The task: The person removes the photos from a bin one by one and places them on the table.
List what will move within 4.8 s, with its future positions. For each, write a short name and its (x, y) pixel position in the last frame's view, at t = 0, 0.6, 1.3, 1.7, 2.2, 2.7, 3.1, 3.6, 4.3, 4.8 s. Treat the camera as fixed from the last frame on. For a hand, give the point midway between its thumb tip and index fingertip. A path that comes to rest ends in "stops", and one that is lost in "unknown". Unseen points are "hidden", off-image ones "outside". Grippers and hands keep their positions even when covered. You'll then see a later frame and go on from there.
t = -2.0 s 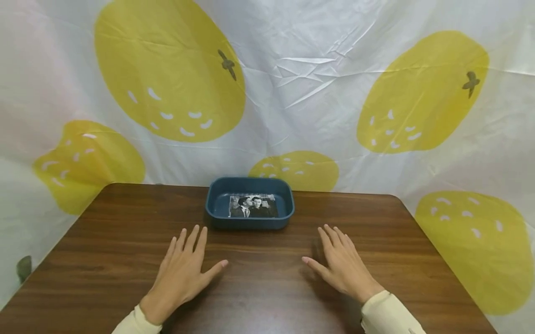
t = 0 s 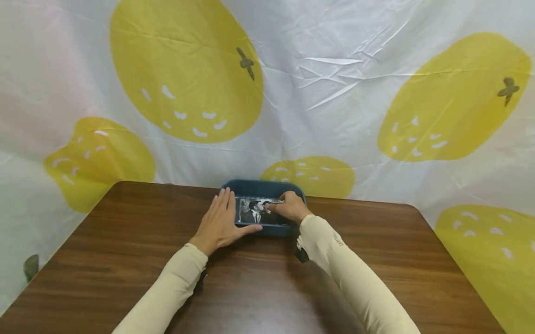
black-and-white photo of two men in suits: (263, 212) (259, 211) (255, 212) (252, 213) (251, 212) (255, 211) (261, 210) (280, 203) (348, 209) (333, 227)
right hand: (276, 200) (279, 198) (279, 199) (274, 202) (272, 202) (276, 201) (280, 197) (298, 187) (358, 196) (347, 212)

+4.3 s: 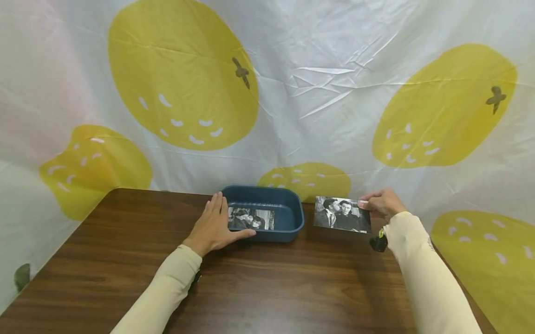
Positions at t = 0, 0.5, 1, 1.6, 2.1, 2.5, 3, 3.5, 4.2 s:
black-and-white photo of two men in suits: (342, 214) (326, 232) (323, 232) stops
right hand: (354, 202) (343, 218) (340, 221) (334, 210) (299, 198) (275, 202) (274, 208) (269, 209) (269, 208)

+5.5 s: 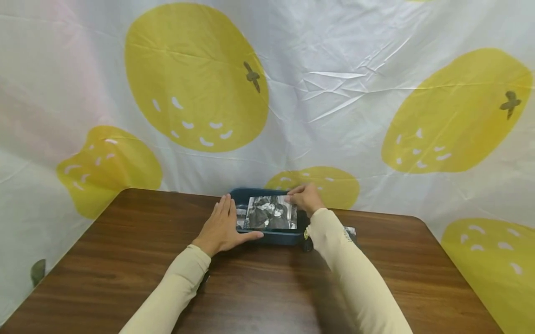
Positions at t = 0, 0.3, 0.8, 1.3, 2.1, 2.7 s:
black-and-white photo of people in dark clothes: (271, 212) (287, 206) (334, 217) (377, 253) (386, 255) (386, 255)
right hand: (288, 196) (305, 190) (348, 204) (390, 237) (400, 242) unknown

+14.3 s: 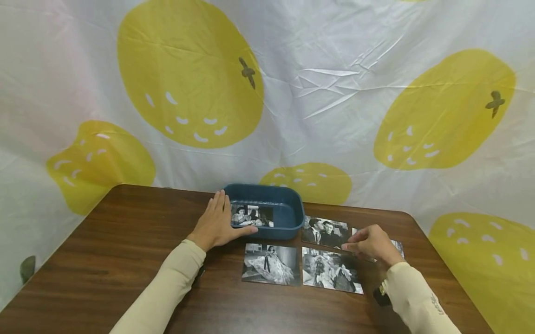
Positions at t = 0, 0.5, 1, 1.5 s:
right hand: (343, 242) (303, 205) (272, 203) unknown

